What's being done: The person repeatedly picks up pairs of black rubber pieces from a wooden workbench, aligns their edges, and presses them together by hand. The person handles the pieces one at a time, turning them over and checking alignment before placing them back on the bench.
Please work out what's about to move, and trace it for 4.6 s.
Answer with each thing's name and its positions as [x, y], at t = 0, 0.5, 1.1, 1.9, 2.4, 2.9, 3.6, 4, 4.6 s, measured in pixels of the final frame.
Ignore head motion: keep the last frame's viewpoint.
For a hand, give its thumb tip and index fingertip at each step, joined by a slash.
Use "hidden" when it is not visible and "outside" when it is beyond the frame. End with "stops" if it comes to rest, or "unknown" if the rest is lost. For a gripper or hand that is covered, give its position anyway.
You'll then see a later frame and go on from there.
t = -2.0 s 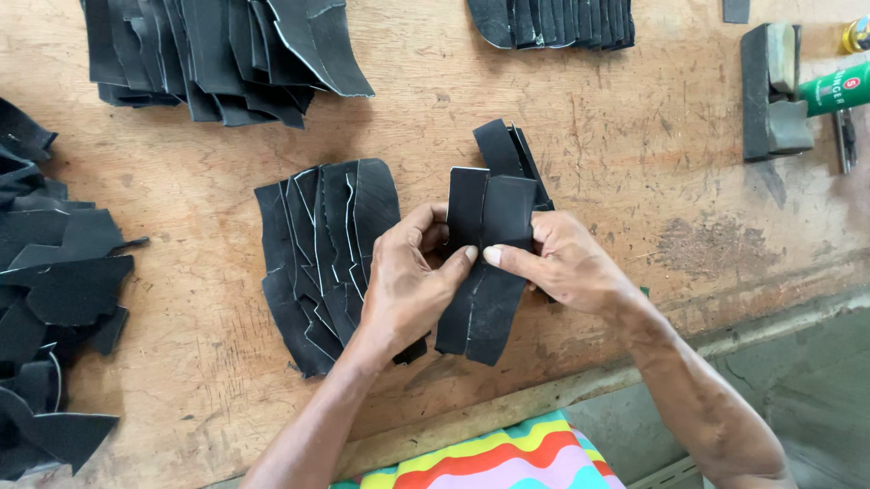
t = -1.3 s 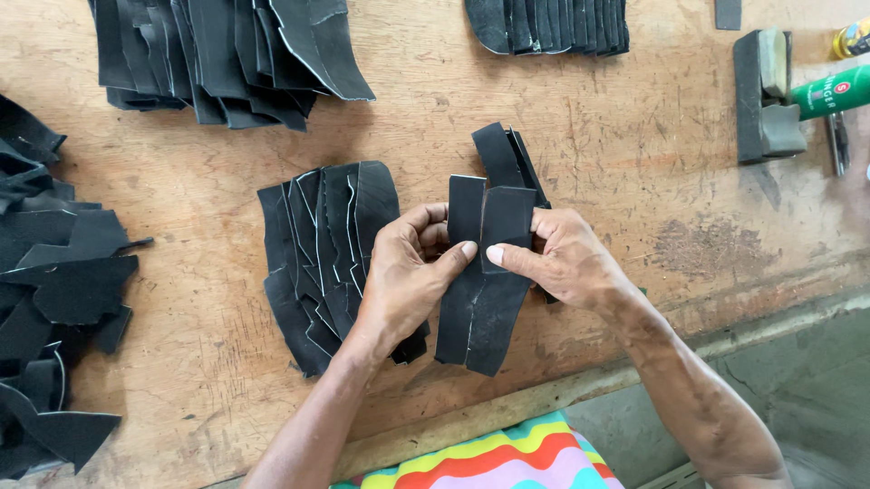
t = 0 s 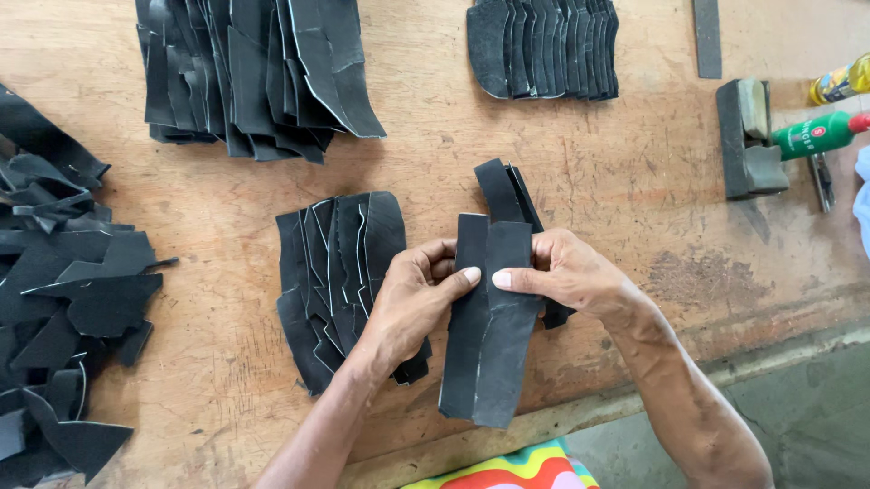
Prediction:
left hand: [476, 273]/[480, 252] [476, 271]/[473, 254] [479, 281]/[475, 259] [475, 268]/[479, 249] [474, 267]/[476, 247] [478, 273]/[474, 240] [478, 278]/[473, 246] [486, 294]/[488, 262] [477, 281]/[478, 257]

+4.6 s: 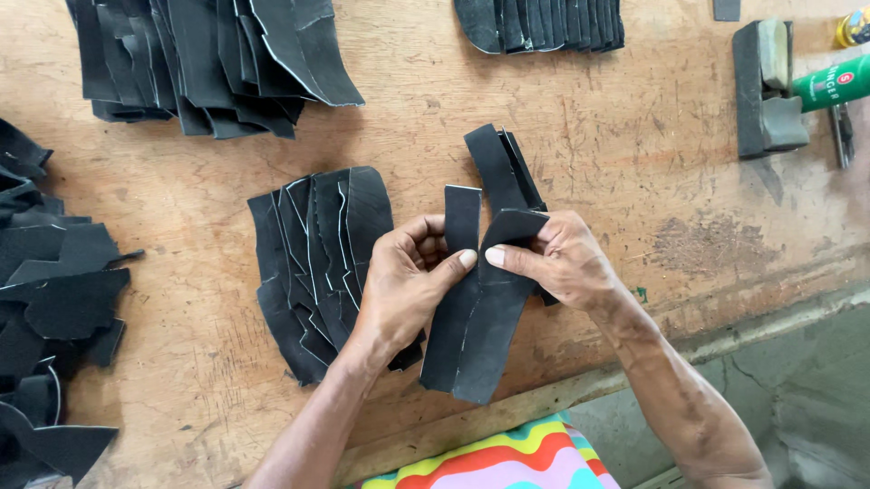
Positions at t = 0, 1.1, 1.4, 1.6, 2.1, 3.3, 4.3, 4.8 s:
black rubber panel of two joined strips: [477, 299] [484, 299] [473, 302] [478, 305] [482, 320] [470, 294] [492, 307] [492, 312]
left hand: [473, 255]/[473, 230] [481, 263]/[484, 242] [474, 251]/[477, 228] [476, 256]/[480, 230] [480, 275]/[490, 246] [470, 246]/[474, 216] [478, 255]/[477, 206] [476, 256]/[477, 209]
right hand: [491, 257]/[490, 258] [500, 266]/[511, 266] [491, 251]/[485, 249] [493, 252]/[488, 253] [492, 275]/[484, 262] [491, 241]/[487, 242] [501, 253]/[498, 254] [494, 250]/[494, 252]

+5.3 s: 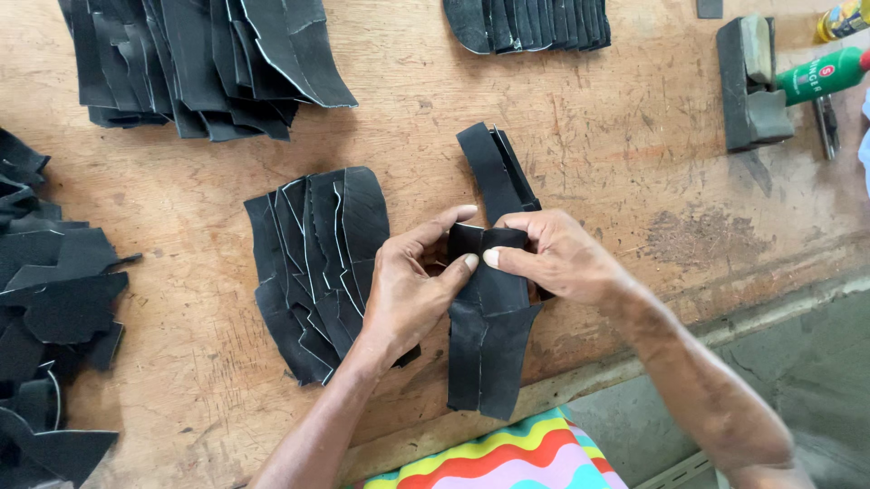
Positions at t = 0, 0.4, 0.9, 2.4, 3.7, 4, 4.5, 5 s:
black rubber panel of two joined strips: [489, 318] [486, 309] [476, 314] [480, 307] [491, 291] [494, 294] [492, 308] [479, 296]
left hand: [475, 263]/[472, 212] [469, 248]/[467, 214] [460, 237]/[460, 213] [461, 237]/[455, 206] [438, 223]/[450, 200] [439, 223]/[452, 201] [463, 237]/[465, 208] [427, 213]/[432, 221]
right hand: [488, 257]/[491, 263] [495, 246]/[491, 245] [486, 239]/[481, 233] [479, 240]/[473, 239] [538, 198]/[495, 220] [504, 227]/[489, 230] [493, 237]/[487, 241] [497, 293]/[482, 262]

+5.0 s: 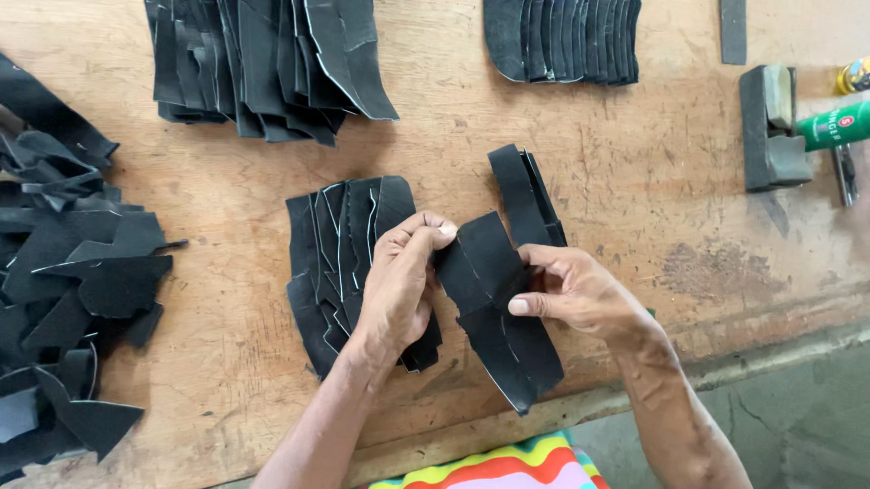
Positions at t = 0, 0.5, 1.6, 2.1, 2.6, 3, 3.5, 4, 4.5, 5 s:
black rubber panel of two joined strips: [496, 310] [499, 198] [334, 46] stops
wide rounded black rubber piece: [393, 215] [393, 215] [425, 243] [460, 241] [442, 224] [460, 229] [448, 228] [449, 225] [462, 240] [460, 242]
narrow black rubber strip: [525, 221] [525, 221] [525, 221] [525, 221] [525, 221] [521, 214] [533, 219] [610, 238] [520, 226] [504, 238]
left hand: [449, 227]/[454, 235] [398, 204]/[383, 172] [368, 196]/[378, 172] [411, 211]/[427, 219] [420, 229]/[416, 199] [435, 237]/[437, 210] [430, 228]/[431, 209] [453, 238]/[434, 196] [465, 251]/[459, 209] [464, 252]/[465, 220]
right hand: [511, 310]/[498, 279] [520, 193]/[522, 153] [418, 265]/[423, 241] [454, 231]/[459, 233] [534, 230]/[554, 196] [516, 241]/[529, 211] [504, 247]/[534, 225] [606, 237]/[575, 243] [516, 249]/[512, 222] [503, 247]/[505, 228]

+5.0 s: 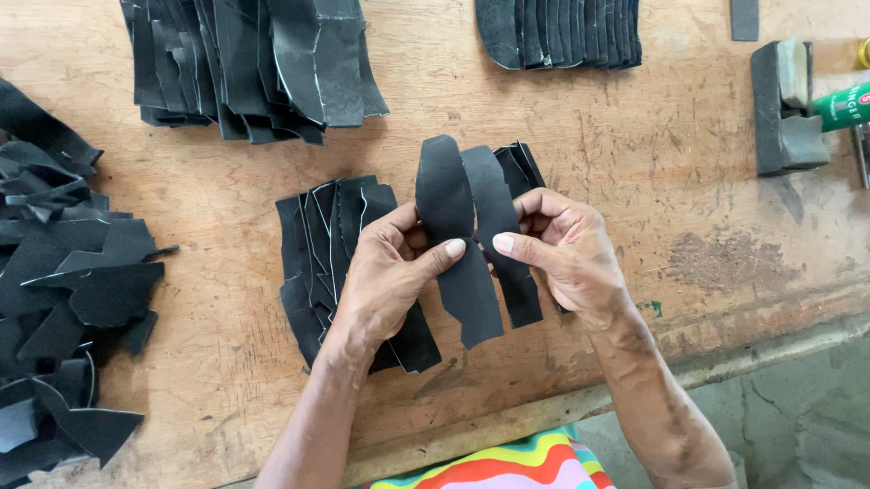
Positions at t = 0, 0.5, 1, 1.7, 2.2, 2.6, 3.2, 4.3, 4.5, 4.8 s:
left hand: [463, 247]/[464, 214] [467, 244]/[467, 210] [467, 245]/[466, 211] [466, 251]/[465, 213] [469, 252]/[468, 211] [467, 249]/[468, 216] [469, 249]/[470, 219] [472, 250]/[477, 221] [476, 256]/[477, 231] [477, 264]/[471, 220]
right hand: [503, 241]/[505, 221] [501, 242]/[505, 218] [498, 241]/[504, 220] [495, 250]/[489, 228] [494, 252]/[492, 230] [491, 246]/[486, 228] [496, 249]/[490, 228] [505, 255]/[502, 250] [504, 264]/[504, 254] [504, 264]/[512, 258]

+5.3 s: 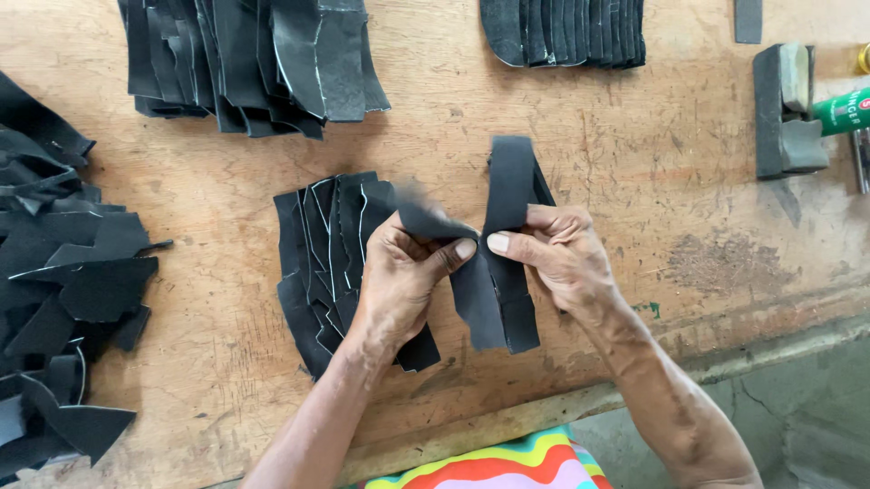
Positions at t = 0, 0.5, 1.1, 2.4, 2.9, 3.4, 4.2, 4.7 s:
wide rounded black rubber piece: [459, 255] [467, 251] [462, 251] [461, 257] [460, 253] [466, 265] [463, 277] [463, 279]
narrow black rubber strip: [507, 243] [510, 246] [505, 252] [508, 260] [504, 255] [510, 268] [505, 282] [502, 282]
left hand: [475, 239]/[459, 212] [476, 249]/[474, 205] [477, 255]/[477, 215] [475, 246]/[475, 219] [476, 244]/[473, 219] [483, 254]/[480, 220] [480, 247]/[473, 199] [480, 248]/[472, 199]
right hand: [497, 245]/[484, 220] [501, 249]/[489, 231] [504, 255]/[504, 245] [503, 242]/[492, 222] [499, 244]/[490, 228] [506, 251]/[496, 233] stops

